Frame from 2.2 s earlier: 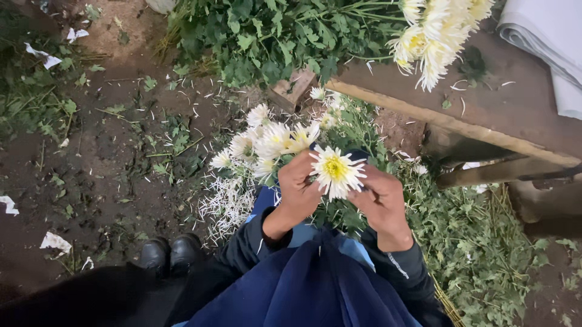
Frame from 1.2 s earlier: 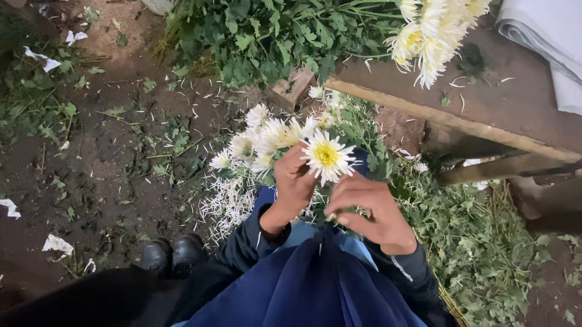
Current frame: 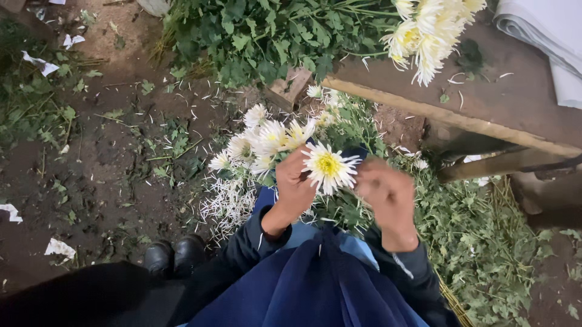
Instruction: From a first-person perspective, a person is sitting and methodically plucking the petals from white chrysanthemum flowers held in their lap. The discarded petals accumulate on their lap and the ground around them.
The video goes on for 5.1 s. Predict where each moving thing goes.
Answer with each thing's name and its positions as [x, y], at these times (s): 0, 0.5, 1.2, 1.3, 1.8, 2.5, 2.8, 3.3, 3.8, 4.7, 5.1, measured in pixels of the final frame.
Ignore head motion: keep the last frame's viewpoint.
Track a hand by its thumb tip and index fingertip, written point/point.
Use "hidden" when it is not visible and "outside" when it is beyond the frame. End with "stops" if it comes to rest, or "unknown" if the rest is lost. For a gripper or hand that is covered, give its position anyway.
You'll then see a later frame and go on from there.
white chrysanthemum spray with leafy stem: [324, 164] [334, 173] [341, 183] [339, 183] [340, 188] [331, 180] [333, 175] [332, 175] [332, 176] [337, 181] [341, 186]
left hand: [324, 162]/[331, 163] [325, 172]/[331, 168] [331, 178]/[339, 175] [331, 180]/[337, 175] [329, 183]/[342, 176] [323, 178]/[331, 175] [323, 173]/[329, 170] [324, 173]/[328, 172] [325, 172]/[330, 172] [331, 183]/[340, 180] [337, 184]/[343, 188]
right hand: [357, 183]/[355, 173] [388, 159]/[373, 155] [364, 164]/[360, 169] [372, 158]/[366, 164] [366, 155]/[359, 164] [401, 172]/[386, 176] [360, 192]/[362, 183] [371, 205]/[362, 191] [357, 214]/[356, 205] [358, 151]/[349, 156] [343, 158]/[336, 167]

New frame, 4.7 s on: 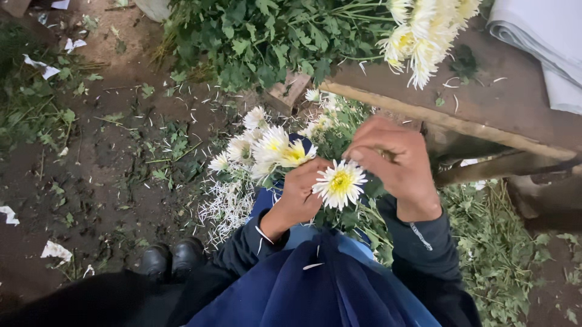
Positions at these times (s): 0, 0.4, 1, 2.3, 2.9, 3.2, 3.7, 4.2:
white chrysanthemum spray with leafy stem: [334, 181] [338, 185] [341, 192] [331, 173] stops
left hand: [328, 183]/[337, 180] [333, 183]/[339, 187] [333, 190]/[346, 188] [326, 170]/[329, 168] [324, 168]/[331, 165] [326, 174]/[330, 167] [330, 173]/[331, 169] [325, 175]/[330, 169]
right hand: [353, 149]/[345, 154] [338, 156]/[332, 165] [332, 164]/[326, 172] [336, 199]/[335, 211] [344, 201]/[343, 211] [337, 209]/[327, 207] [321, 241]/[317, 243] [356, 194]/[356, 194]

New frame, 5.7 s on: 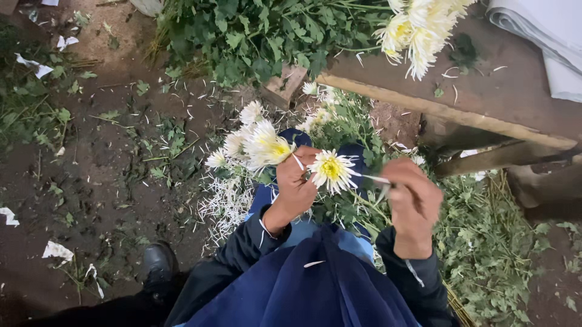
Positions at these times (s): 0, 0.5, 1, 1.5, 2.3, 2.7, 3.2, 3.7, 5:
white chrysanthemum spray with leafy stem: [326, 168] [334, 143] [332, 146] [329, 151] [334, 160] [333, 161] [332, 159] [337, 169] [342, 182]
left hand: [315, 160]/[322, 170] [351, 194]/[341, 155] [322, 149]/[321, 140] [333, 157]/[332, 143] [334, 167]/[336, 162] [332, 167]/[331, 174] [330, 168]/[327, 169] [327, 176]/[334, 169] [338, 183]/[341, 182]
right hand: [392, 190]/[377, 181] [341, 167]/[339, 155] [348, 166]/[349, 180] [338, 166]/[341, 163] [359, 169]/[356, 158] [371, 181]/[367, 176] [371, 176]/[369, 173] [379, 183]/[378, 177] [343, 182]/[349, 167]

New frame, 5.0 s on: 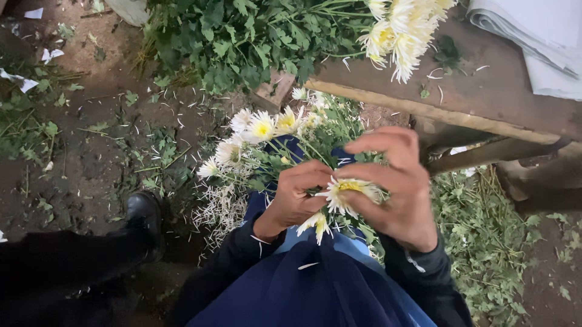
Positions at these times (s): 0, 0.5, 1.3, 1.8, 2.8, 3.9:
white chrysanthemum spray with leafy stem: [335, 187] [338, 187] [339, 192] [339, 192] [324, 181] [323, 180]
left hand: [330, 188]/[334, 187] [333, 186]/[335, 190] [329, 188]/[333, 189] [332, 190]/[338, 190] [317, 185]/[325, 185] [314, 180]/[325, 177]
right hand: [335, 189]/[340, 174] [349, 181]/[349, 167] [337, 167]/[326, 175] [347, 166]/[336, 171] [381, 181]/[368, 171] [353, 198]/[353, 187]

